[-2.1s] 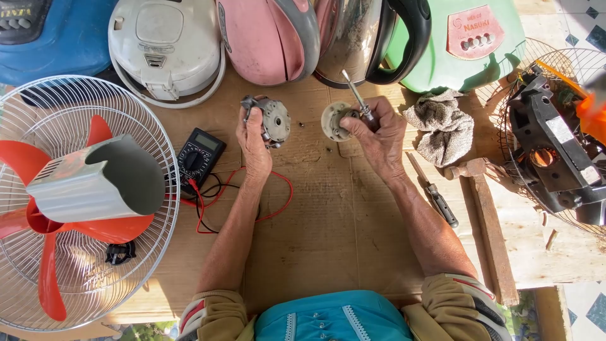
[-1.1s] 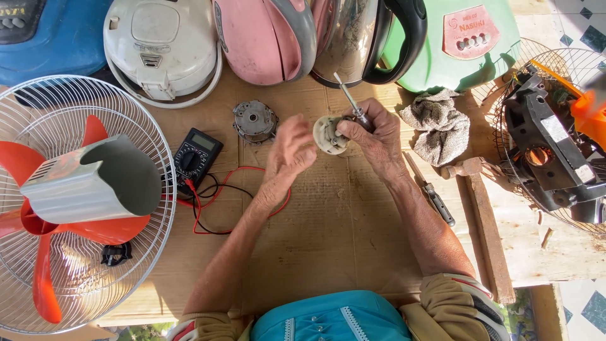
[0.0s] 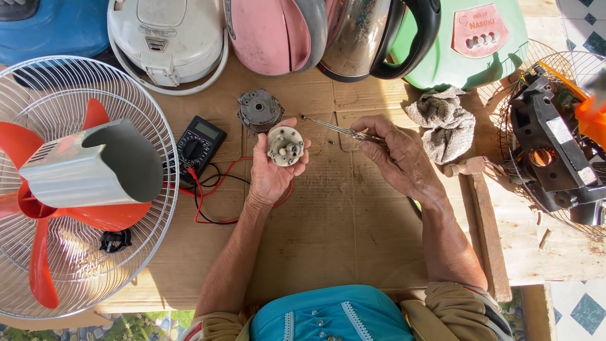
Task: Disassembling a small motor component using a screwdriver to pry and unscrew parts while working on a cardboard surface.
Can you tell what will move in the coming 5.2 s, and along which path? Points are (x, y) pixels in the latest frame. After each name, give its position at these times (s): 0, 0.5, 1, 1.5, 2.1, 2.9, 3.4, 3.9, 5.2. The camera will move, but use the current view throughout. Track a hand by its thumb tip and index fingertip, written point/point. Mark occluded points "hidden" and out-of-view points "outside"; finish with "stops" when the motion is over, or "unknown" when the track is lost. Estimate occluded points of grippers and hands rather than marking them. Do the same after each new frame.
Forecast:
cream plastic motor component: (285, 146) (286, 154) (290, 156) (291, 157) (291, 158) (295, 161) (302, 166) stops
dark-handled screwdriver with shiny shaft: (355, 134) (339, 156) (339, 157) (340, 156) (340, 156) (340, 163) (346, 171) (342, 171) (344, 177)
left hand: (257, 134)/(291, 121) (260, 140)/(290, 130) (266, 140)/(296, 132) (269, 140)/(298, 134) (271, 140)/(299, 136) (277, 143)/(299, 142) (288, 147)/(307, 152) (285, 148)/(306, 155) (280, 146)/(306, 145)
right hand: (361, 143)/(356, 128) (342, 159)/(341, 155) (341, 159)/(340, 157) (342, 160)/(341, 156) (343, 160)/(341, 154) (346, 163)/(347, 165) (345, 170)/(356, 181) (356, 176)/(353, 180) (352, 173)/(349, 190)

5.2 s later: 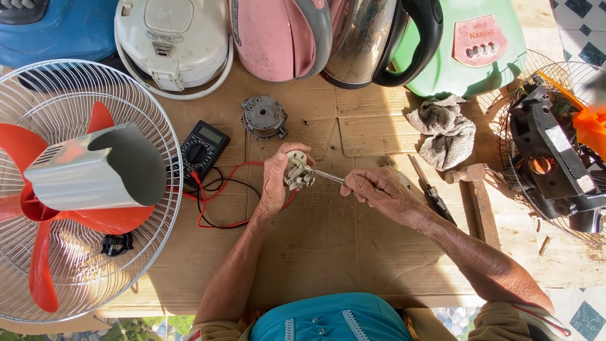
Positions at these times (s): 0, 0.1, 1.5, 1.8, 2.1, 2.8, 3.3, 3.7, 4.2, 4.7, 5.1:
cream plastic motor component: (298, 170) (299, 171) (305, 174) (306, 174) (306, 175) (308, 175) (314, 177) (313, 178) (310, 181) stops
left hand: (281, 151)/(307, 149) (282, 151)/(307, 150) (285, 157)/(313, 153) (288, 158)/(315, 155) (290, 158)/(315, 154) (294, 157)/(316, 156) (302, 160)/(318, 158) (297, 160)/(316, 162) (298, 161)/(317, 168) (298, 162)/(316, 172) (301, 162)/(317, 176)
right hand: (353, 178)/(350, 195) (357, 181)/(348, 188) (359, 186)/(355, 192) (354, 191)/(355, 191) (355, 192)/(355, 194) (358, 186)/(356, 198) (361, 181)/(358, 196) (353, 185)/(361, 189) (358, 186)/(362, 186) (356, 183)/(362, 173) (354, 182)/(367, 176)

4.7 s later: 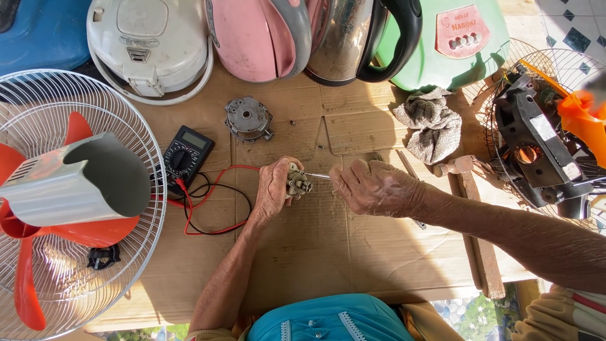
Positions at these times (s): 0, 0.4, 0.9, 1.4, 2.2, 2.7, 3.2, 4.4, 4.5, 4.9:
cream plastic motor component: (297, 182) (299, 183) (297, 185) (301, 166) (296, 126) (306, 124) (307, 127) (303, 127) (302, 126) (295, 126)
dark-handled screwdriver with shiny shaft: (331, 177) (327, 177) (321, 177) (349, 158) (363, 141) (366, 142) (362, 145) (350, 159) (349, 159) (343, 153)
left hand: (285, 162)/(303, 171) (287, 162)/(305, 175) (287, 162)/(304, 177) (284, 147)/(306, 142) (276, 98)/(298, 94) (286, 98)/(308, 93) (288, 103)/(308, 96) (289, 98)/(308, 104) (292, 97)/(309, 106) (280, 92)/(298, 101)
right hand: (343, 180)/(348, 170) (340, 180)/(353, 173) (337, 185)/(348, 175) (352, 161)/(345, 146) (357, 150)/(354, 134) (360, 163)/(363, 131) (373, 142)/(358, 138) (357, 158)/(355, 148) (355, 154)/(352, 147) (347, 151)/(344, 139)

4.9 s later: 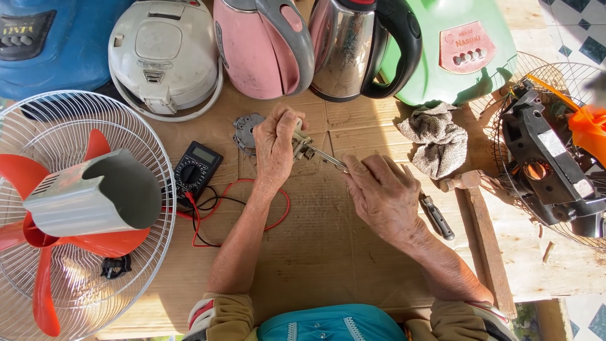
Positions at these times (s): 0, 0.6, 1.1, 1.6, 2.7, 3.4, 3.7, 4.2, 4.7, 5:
cream plastic motor component: (300, 143) (295, 143) (292, 145) (296, 147) (288, 140) (293, 150) (292, 157) (285, 148) stops
dark-handled screwdriver with shiny shaft: (346, 170) (363, 171) (361, 170) (363, 170) (341, 163) (352, 170) (346, 175) (366, 166) (357, 177) (360, 176)
left hand: (286, 112)/(304, 120) (277, 116)/(300, 111) (270, 117)/(298, 115) (279, 124)/(300, 119) (270, 111)/(290, 110) (270, 131)/(295, 117) (265, 144)/(292, 125) (255, 124)/(284, 114) (259, 128)/(287, 119) (262, 130)/(288, 121)
right hand: (350, 168)/(346, 156) (360, 174)/(366, 158) (361, 177)/(360, 163) (360, 174)/(361, 160) (348, 167)/(343, 148) (361, 166)/(346, 174) (354, 174)/(340, 175) (368, 179)/(364, 148) (361, 188)/(353, 166) (373, 185)/(354, 175)

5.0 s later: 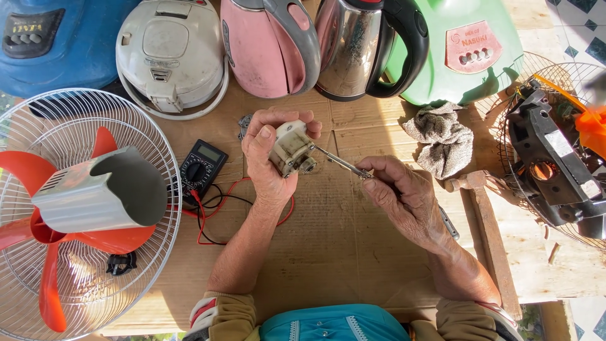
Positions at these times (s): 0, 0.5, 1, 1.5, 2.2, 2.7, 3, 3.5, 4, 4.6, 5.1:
cream plastic motor component: (293, 149) (295, 149) (299, 148) (296, 141) (300, 142) (304, 147) (307, 148) (308, 146) (308, 145) (325, 151) (348, 150)
dark-handled screwdriver with shiny shaft: (364, 174) (364, 175) (359, 173) (349, 170) (350, 165) (362, 175) (357, 178) (355, 177) (355, 176) (381, 157) (378, 159)
left hand: (266, 128)/(292, 120) (272, 133)/(296, 122) (281, 130)/(303, 119) (280, 115)/(296, 112) (282, 115)/(299, 114) (285, 121)/(305, 114) (290, 126)/(308, 118) (288, 121)/(310, 115) (294, 116)/(311, 119) (300, 133)/(321, 120) (332, 142)/(350, 117)
right hand: (376, 183)/(358, 173) (366, 180)/(358, 167) (363, 186)/(358, 172) (356, 174)/(349, 154) (367, 170)/(352, 156) (371, 176)/(357, 176) (364, 178)/(350, 179) (359, 183)/(347, 177) (366, 176)/(355, 161) (367, 159)/(361, 155) (359, 164)/(371, 153)

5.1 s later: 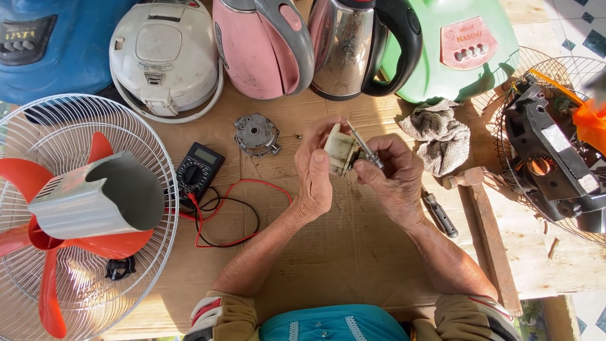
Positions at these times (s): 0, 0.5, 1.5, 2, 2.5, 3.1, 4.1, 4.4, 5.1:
cream plastic motor component: (341, 150) (330, 144) (296, 158) (298, 158) (303, 160) (305, 159) (295, 152) (294, 155) (286, 151)
dark-handled screwdriver with shiny shaft: (373, 157) (389, 153) (374, 169) (371, 170) (373, 172) (368, 176) (359, 170) (355, 167) (344, 165)
left hand: (324, 142)/(342, 116) (308, 120)/(338, 113) (264, 141)/(304, 129) (267, 140)/(305, 129) (276, 147)/(306, 133) (278, 141)/(311, 133) (272, 128)/(302, 130) (271, 134)/(300, 132) (262, 126)/(295, 131)
right hand: (354, 163)/(366, 151) (381, 157)/(381, 141) (379, 178)/(377, 165) (373, 181)/(371, 166) (391, 167)/(376, 176) (374, 182)/(371, 172) (362, 174)/(357, 161) (360, 171)/(351, 170) (361, 166)/(340, 148)

